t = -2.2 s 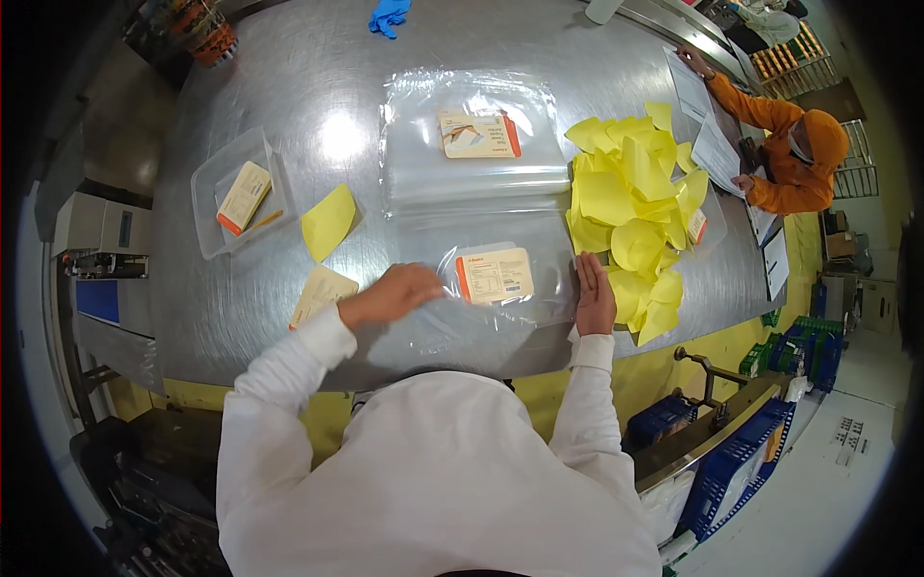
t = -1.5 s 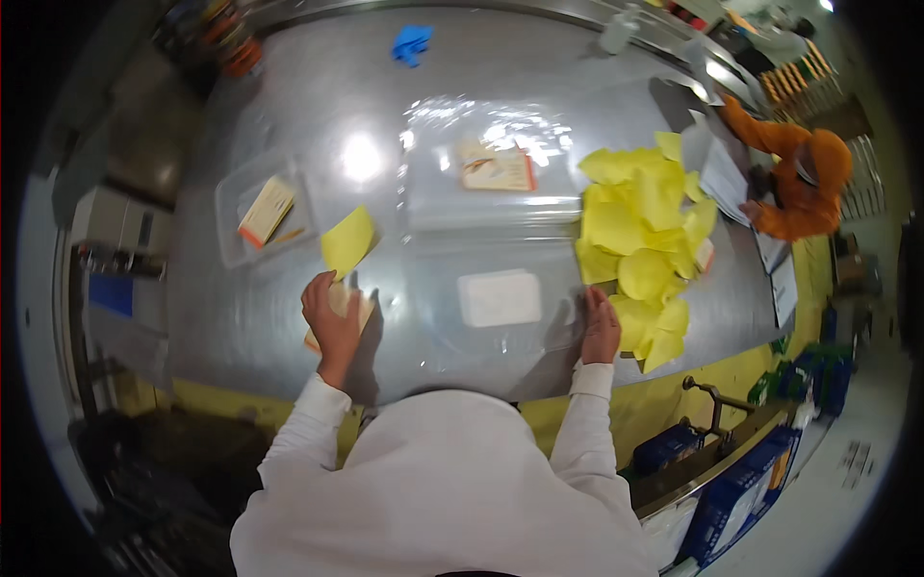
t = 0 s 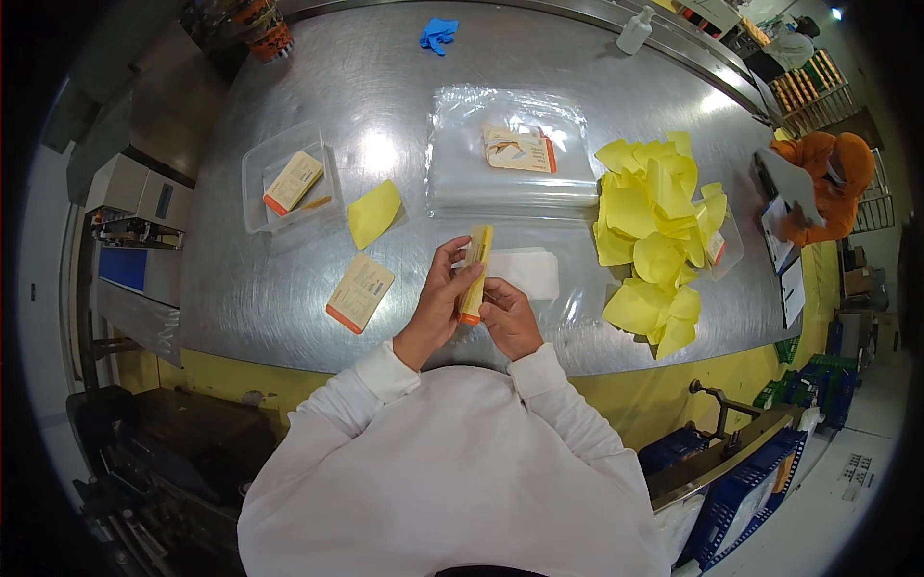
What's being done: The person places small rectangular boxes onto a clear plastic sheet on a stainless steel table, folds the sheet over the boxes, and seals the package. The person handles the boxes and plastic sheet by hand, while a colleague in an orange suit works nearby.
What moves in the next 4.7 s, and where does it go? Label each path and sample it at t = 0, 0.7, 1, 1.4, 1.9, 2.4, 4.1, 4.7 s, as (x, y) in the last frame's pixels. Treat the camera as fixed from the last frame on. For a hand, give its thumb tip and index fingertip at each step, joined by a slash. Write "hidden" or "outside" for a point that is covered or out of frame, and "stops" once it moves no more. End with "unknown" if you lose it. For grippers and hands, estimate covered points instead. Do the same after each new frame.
beige label with orange stripe: (475, 274) (509, 254) (477, 243) (473, 244) (481, 248) (497, 257) (524, 255) (455, 216)
left hand: (478, 265)/(468, 241) (487, 286)/(482, 263) (488, 279)/(481, 270) (490, 282)/(479, 272) (493, 285)/(481, 272) (494, 291)/(479, 274) (499, 301)/(511, 291) (415, 239)/(416, 241)
right hand: (480, 303)/(471, 285) (504, 283)/(500, 281) (502, 290)/(496, 283) (498, 287)/(492, 285) (497, 290)/(493, 291) (497, 293)/(496, 296) (512, 294)/(508, 301) (644, 264)/(636, 261)

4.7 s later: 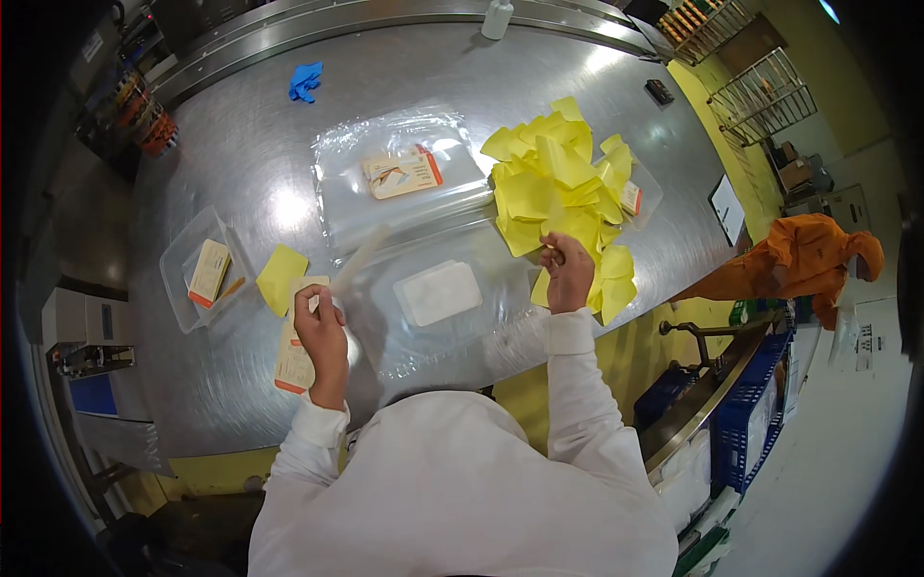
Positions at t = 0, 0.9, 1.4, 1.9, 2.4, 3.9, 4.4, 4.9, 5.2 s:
beige label with orange stripe: (358, 260) (470, 285) (452, 292) (447, 295) (440, 297) hidden hidden hidden hidden
beige label with orange stripe: (310, 296) (310, 296) (310, 296) (310, 296) (310, 296) (313, 307) (359, 285) (380, 285) (385, 287)
left hand: (328, 294)/(330, 295) (425, 353)/(413, 318) (430, 337)/(400, 280) (424, 321)/(410, 282) (422, 329)/(422, 291) (321, 323)/(295, 308) (393, 306)/(372, 291) (412, 316)/(380, 289) (415, 318)/(383, 294)
right hand: (556, 243)/(546, 242) (505, 288)/(504, 289) (484, 278)/(484, 277) (481, 282)/(484, 282) (463, 300)/(455, 268) (527, 268)/(524, 260) (412, 315)/(411, 317) (419, 319)/(417, 318) (421, 320)/(423, 322)

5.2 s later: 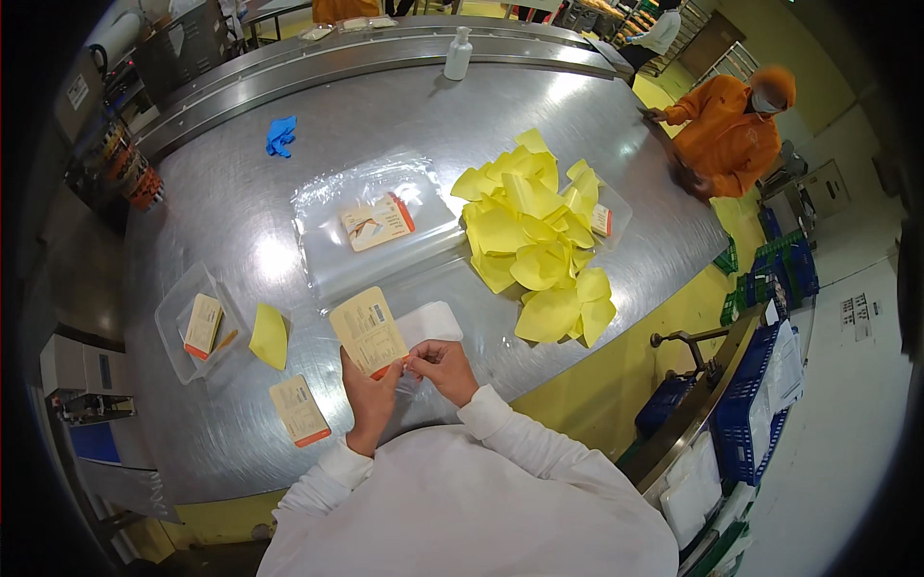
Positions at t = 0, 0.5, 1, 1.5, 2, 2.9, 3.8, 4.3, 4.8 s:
beige label with orange stripe: (370, 332) (377, 331) (384, 324) (389, 323) (385, 323) (423, 339) (455, 316) (435, 332) (430, 331)
left hand: (401, 359)/(369, 339) (403, 361)/(367, 340) (408, 355)/(373, 335) (413, 355)/(377, 335) (412, 356)/(378, 337) (406, 357)/(401, 352) (397, 378)/(371, 330) unknown
right hand: (407, 361)/(409, 363) (409, 363)/(407, 363) (418, 360)/(414, 359) (422, 360)/(420, 359) (425, 363)/(419, 361) (424, 356)/(427, 357) (478, 313)/(476, 315) (459, 321)/(461, 321) (454, 321)/(459, 321)

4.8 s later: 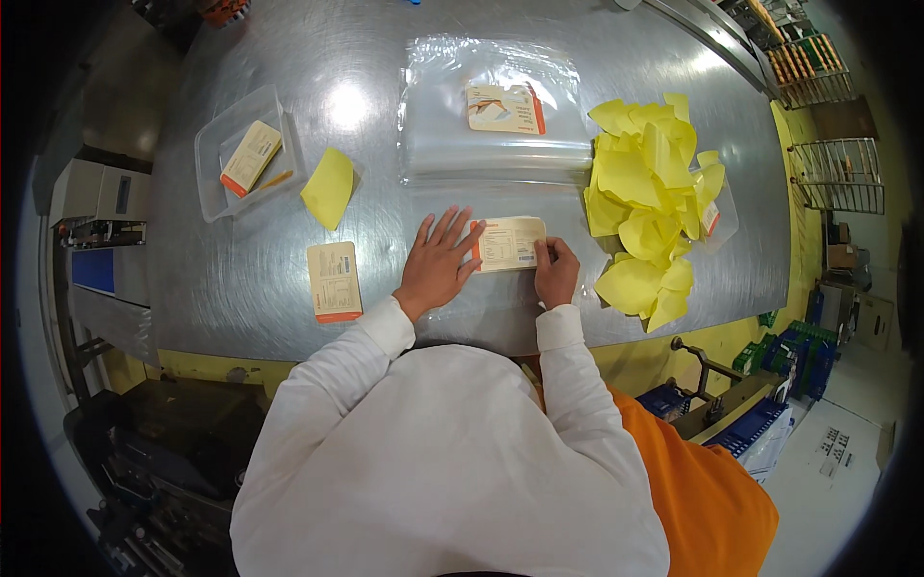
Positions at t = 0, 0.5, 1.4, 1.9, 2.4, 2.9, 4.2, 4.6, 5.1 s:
beige label with orange stripe: (335, 281) (335, 281) (335, 281) (337, 281) (343, 281) (449, 263) (482, 233) (461, 223) (485, 235)
beige label with orange stripe: hidden hidden hidden hidden hidden hidden (360, 226) (342, 241) (342, 241)
clear plastic bag: (500, 252) (500, 252) (507, 118) (494, 110) stops
left hand: (478, 262)/(480, 221) (478, 265)/(485, 224) (470, 170)/(467, 187) (344, 262)/(309, 240) (348, 276)/(329, 266) (430, 250)/(420, 236) (353, 251)/(326, 232) (475, 259)/(467, 238) (491, 269)/(477, 250)
right hand: (536, 243)/(540, 244) (517, 262)/(523, 228) (621, 270)/(613, 256) (597, 264)/(598, 255) (528, 260)/(525, 251) (472, 292)/(461, 284) (495, 265)/(493, 266) (490, 272)/(481, 265) (501, 278)/(494, 275)

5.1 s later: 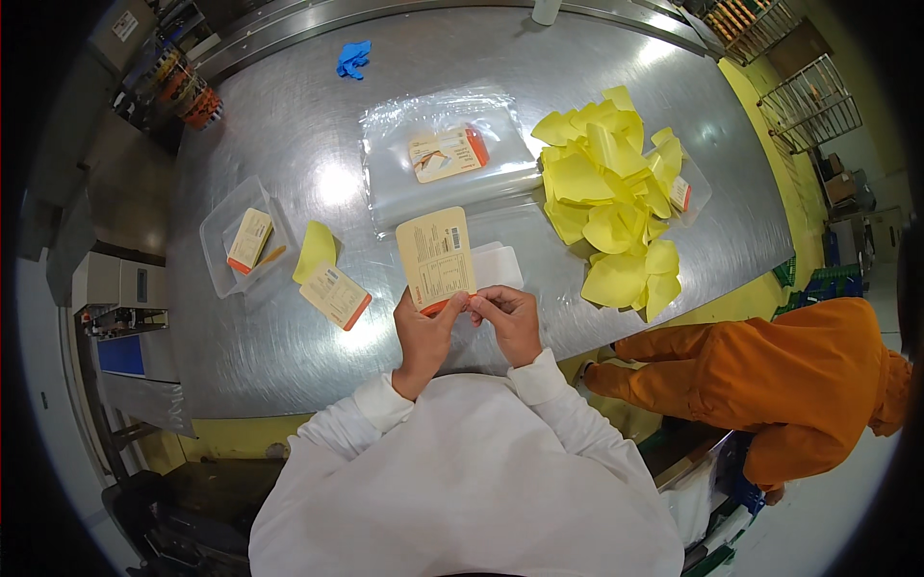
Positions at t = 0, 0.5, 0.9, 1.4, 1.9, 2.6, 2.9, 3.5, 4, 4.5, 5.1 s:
beige label with orange stripe: (436, 260) (445, 263) (439, 255) (438, 255) (417, 252) (489, 292) (495, 268) (495, 275) (489, 276) (490, 278) hidden
clear plastic bag: (479, 273) (479, 273) (479, 273) (479, 273) (479, 273) (479, 273) (479, 273) (479, 273) (479, 273) (478, 282) (445, 155)
left hand: (462, 293)/(448, 280) (467, 296)/(450, 280) (463, 291)/(433, 269) (462, 293)/(410, 253) (366, 260)/(369, 259) (452, 326)/(450, 296) (460, 312)/(437, 252) (464, 310)/(444, 255) (469, 300)/(460, 257) (437, 330)/(447, 306) (334, 261)/(322, 256)
right hand: (475, 300)/(470, 299) (476, 300)/(474, 300) (477, 301)/(472, 300) (469, 302)/(467, 301) (545, 235)/(538, 247) (528, 295)/(525, 291) (531, 263)/(532, 263) (529, 267)/(530, 266) (523, 256)/(529, 236) (548, 276)/(551, 248) (584, 269)/(580, 260)

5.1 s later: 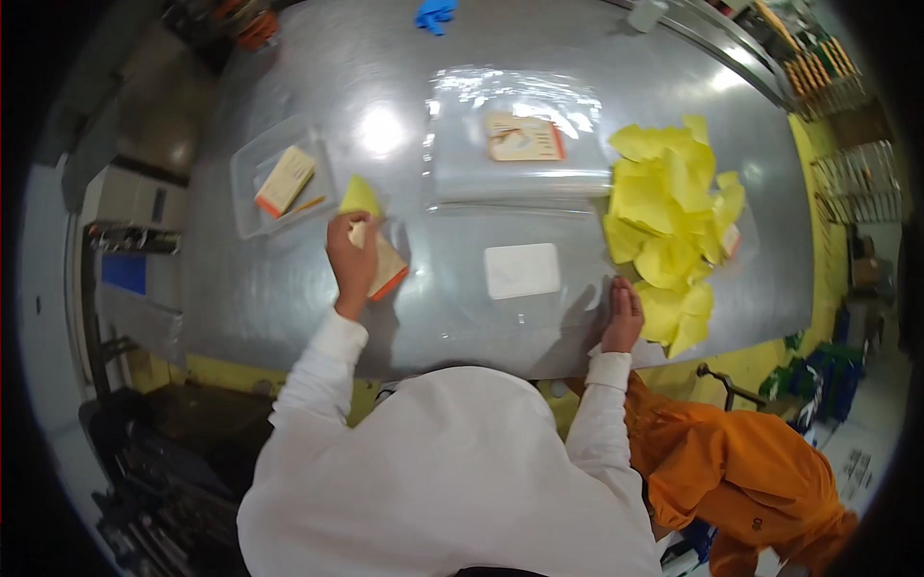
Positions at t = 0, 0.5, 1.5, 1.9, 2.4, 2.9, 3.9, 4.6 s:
beige label with orange stripe: (380, 263) (368, 252) (467, 250) (469, 250) (476, 257) (487, 256) (512, 285) (537, 286)
left hand: (374, 223)/(363, 214) (380, 274)/(341, 241) (483, 281)/(472, 266) (496, 288)/(484, 269) (499, 294)/(486, 274) (502, 296)/(473, 257) (490, 285)/(482, 283) (495, 321)/(500, 304)
right hand: (624, 290)/(621, 279) (567, 274)/(565, 264) (505, 289)/(502, 290) (505, 294)/(500, 292) (507, 298)/(507, 298) (504, 301)/(506, 301) (511, 290)/(512, 295) (570, 289)/(564, 288)

